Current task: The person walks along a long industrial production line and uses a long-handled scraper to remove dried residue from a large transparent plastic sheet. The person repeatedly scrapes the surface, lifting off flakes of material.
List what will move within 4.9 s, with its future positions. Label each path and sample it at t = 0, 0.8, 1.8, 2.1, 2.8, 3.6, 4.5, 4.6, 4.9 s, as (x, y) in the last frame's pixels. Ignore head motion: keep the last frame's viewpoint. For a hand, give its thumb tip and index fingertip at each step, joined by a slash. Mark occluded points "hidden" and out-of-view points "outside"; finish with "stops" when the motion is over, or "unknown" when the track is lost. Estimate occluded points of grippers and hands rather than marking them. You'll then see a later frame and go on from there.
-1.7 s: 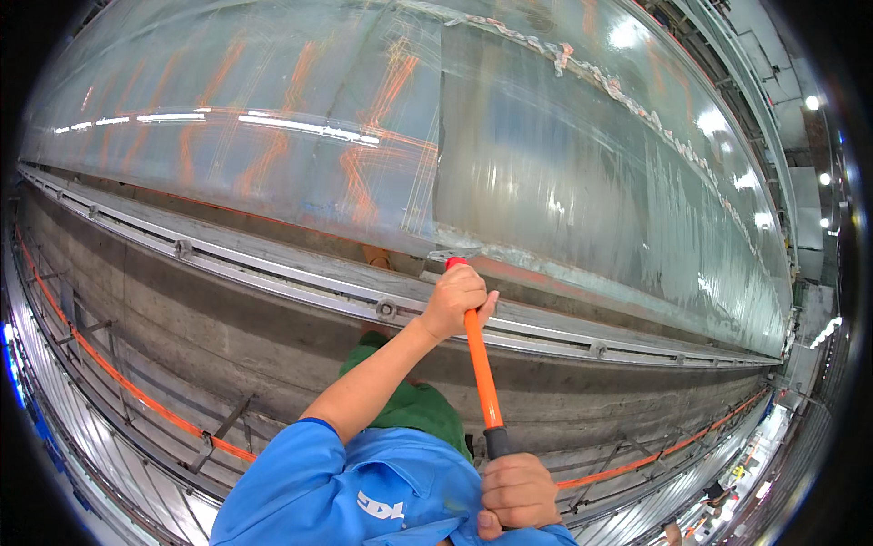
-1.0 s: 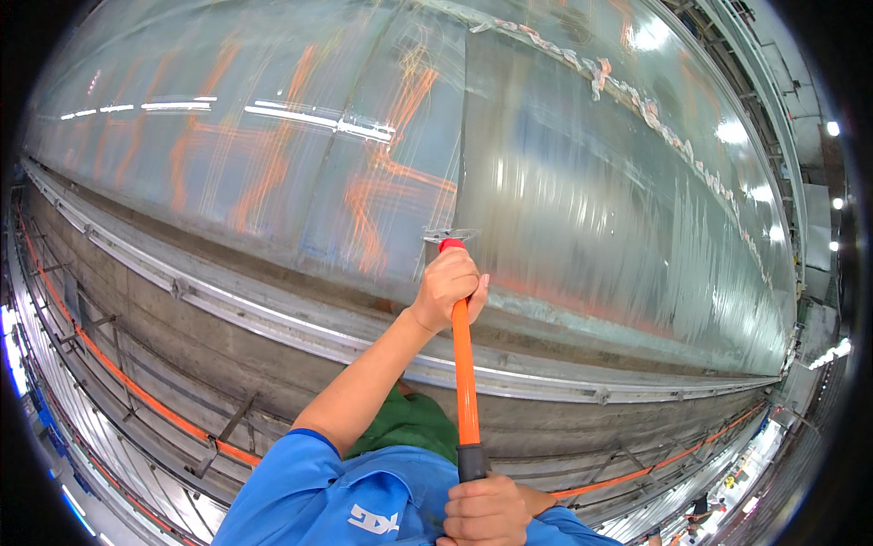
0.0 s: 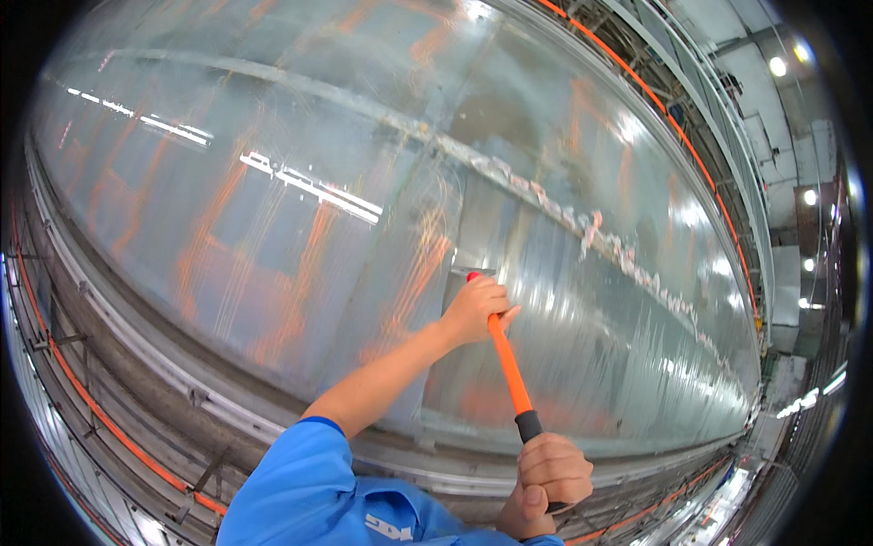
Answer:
long-handled scraper with orange shaft: (509, 366) (429, 532) (460, 333) (497, 226) (427, 528) (398, 499) (477, 272) (470, 298) (430, 487)
left hand: (515, 310)/(495, 315) (448, 467)/(433, 474) (479, 283)/(463, 292) (505, 186)/(487, 194) (445, 472)/(424, 473) (421, 430)/(408, 440) (490, 216)/(471, 219) (486, 242)/(466, 245) (459, 418)/(436, 420)
right hand: (524, 484)/(531, 490) outside (420, 493)/(439, 495) (491, 315)/(499, 331) outside outside (449, 372)/(464, 384) (443, 424)/(462, 432) outside

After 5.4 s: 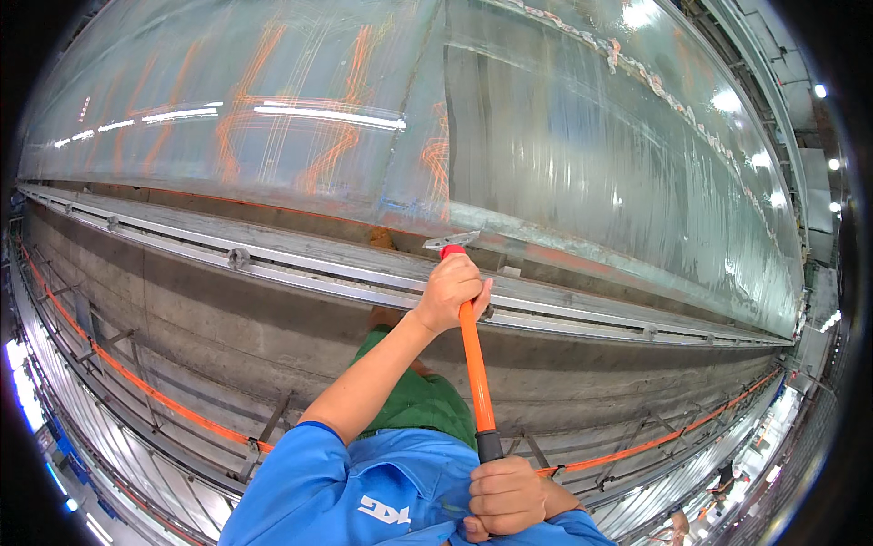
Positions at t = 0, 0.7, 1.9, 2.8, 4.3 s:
long-handled scraper with orange shaft: (475, 366) (448, 203) (514, 290) (447, 342) (425, 204)
left hand: (488, 280)/(471, 294) (464, 152)/(450, 164) (526, 258)/(500, 245) (444, 307)/(435, 299) (462, 155)/(433, 163)
right hand: (460, 515)/(480, 517) (412, 384)/(442, 389) (571, 429)/(574, 399) (477, 472)/(488, 450) (411, 329)/(434, 314)

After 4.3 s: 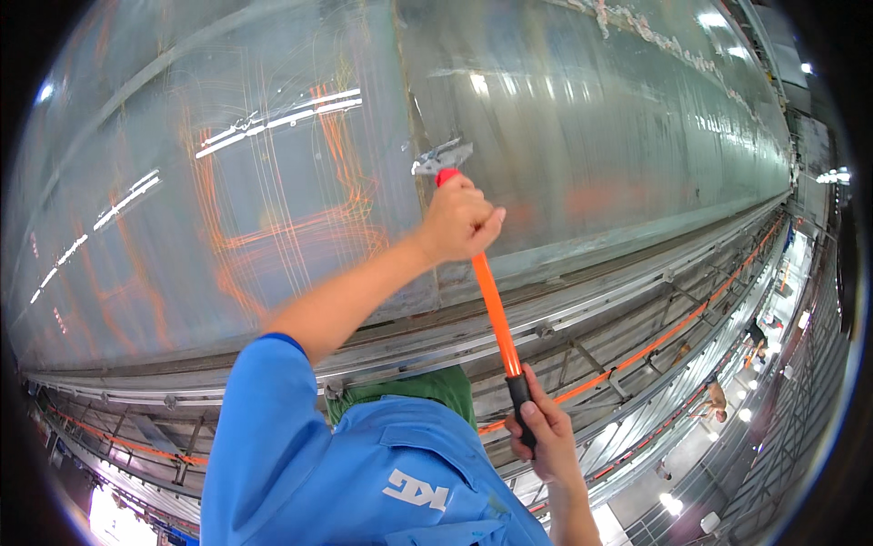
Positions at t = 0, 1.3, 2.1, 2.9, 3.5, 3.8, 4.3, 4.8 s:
long-handled scraper with orange shaft: (491, 298) (500, 199) (549, 368) (482, 26) (568, 82) (554, 204) (537, 161) outside
left hand: (503, 226)/(476, 242) (498, 118)/(476, 136) (561, 332)/(548, 331) outside (386, 349)/(377, 339) (452, 287)/(455, 260) (530, 122)/(508, 122) outside/(504, 3)
right hand: (527, 414)/(526, 379) (562, 319)/(549, 279) (565, 438)/(562, 416) (535, 79)/(511, 69) (598, 193)/(560, 164) (569, 309)/(583, 275) (579, 275)/(583, 280) (617, 52)/(629, 93)

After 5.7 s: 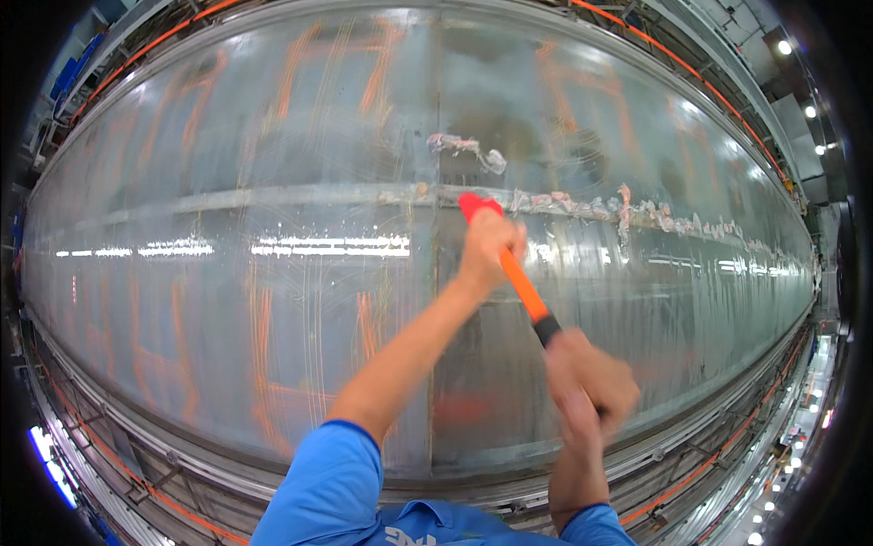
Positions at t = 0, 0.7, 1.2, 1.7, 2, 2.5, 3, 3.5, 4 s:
long-handled scraper with orange shaft: (521, 283) (500, 324) (545, 502) (639, 383) (666, 286) (636, 376) (617, 299) (591, 397) (483, 459)
left hand: (522, 232)/(505, 251) (512, 269)/(494, 284) (565, 465)/(548, 467) (637, 336)/(626, 343) (653, 253)/(646, 258) (625, 332)/(618, 336) (599, 262)/(590, 258) (570, 346)/(572, 332) (481, 404)/(472, 391)
right hand: (556, 384)/(569, 407) (512, 430)/(517, 446) outside (639, 451)/(638, 462) (681, 349)/(682, 362) (643, 452)/(649, 457) (628, 380)/(634, 389) (589, 492)/(587, 485) (497, 530)/(508, 509)

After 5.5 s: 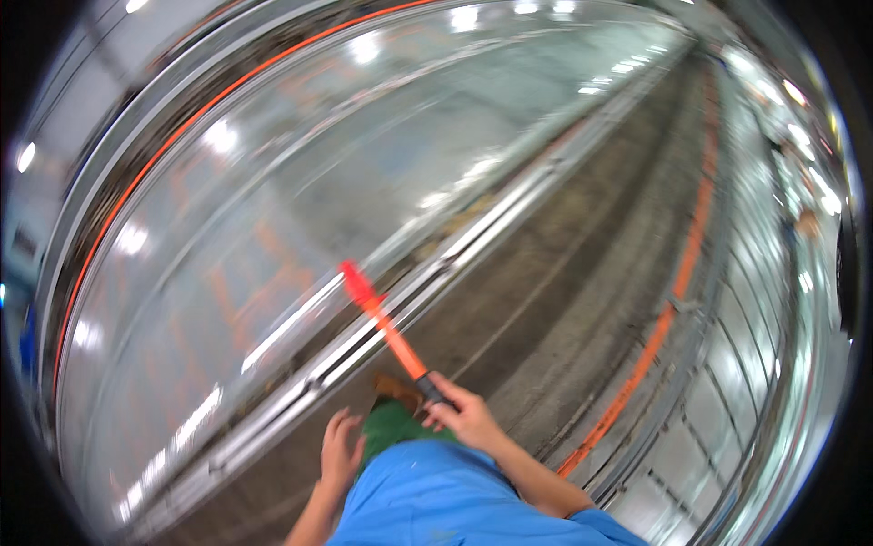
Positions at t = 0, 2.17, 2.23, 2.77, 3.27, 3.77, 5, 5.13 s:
long-handled scraper with orange shaft: (396, 341) (406, 353) (404, 351) (384, 330) (366, 309) (351, 290) (301, 203) (294, 190)
left hand: (362, 440)/(356, 424) (392, 317)/(382, 327) (392, 316)/(382, 327) (377, 300)/(367, 311) (363, 282)/(351, 293) (349, 267)/(338, 277) (297, 193)/(291, 201) (287, 179)/(283, 187)
right hand: (433, 410)/(433, 376) (458, 382)/(453, 373) (457, 383)/(453, 376) (425, 351)/(431, 351) (399, 324)/(413, 333) (381, 300)/(395, 311) (307, 187)/(326, 204) (304, 178)/(313, 190)

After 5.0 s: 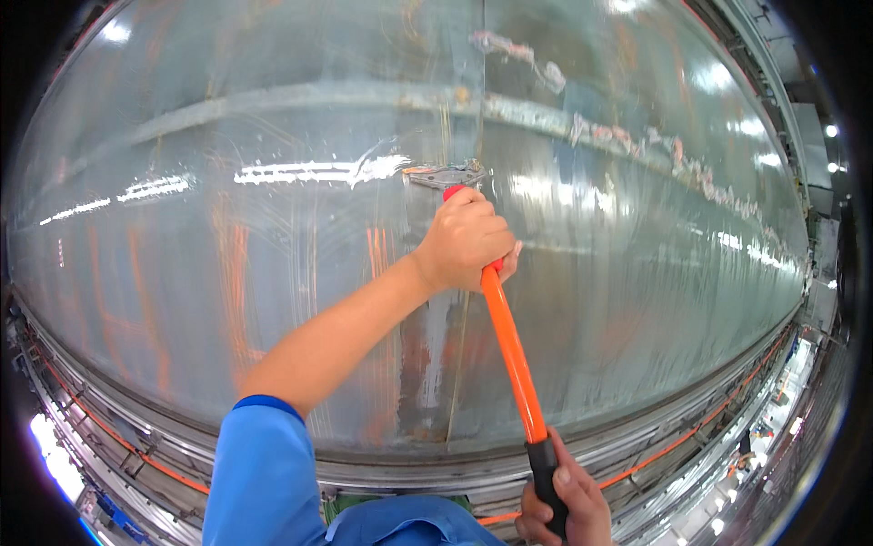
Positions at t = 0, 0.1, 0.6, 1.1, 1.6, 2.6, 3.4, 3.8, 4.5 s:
long-handled scraper with orange shaft: (510, 344) (519, 278) (599, 193) (523, 470) (465, 516) (562, 464) (544, 459) (516, 474) (440, 533)
left hand: (508, 243)/(488, 253) (511, 181)/(492, 189) (435, 376)/(414, 350) (430, 486)/(428, 478) (472, 486)/(470, 483) (524, 440)/(514, 437) (512, 441)/(496, 441) (489, 446)/(477, 445) (454, 471)/(437, 476)
right hand: (560, 463)/(540, 427) (572, 391)/(548, 353) (670, 376)/(608, 342) (513, 537)/(536, 501) outside (632, 504)/(638, 486) (628, 491)/(635, 471) (587, 522)/(596, 504) outside

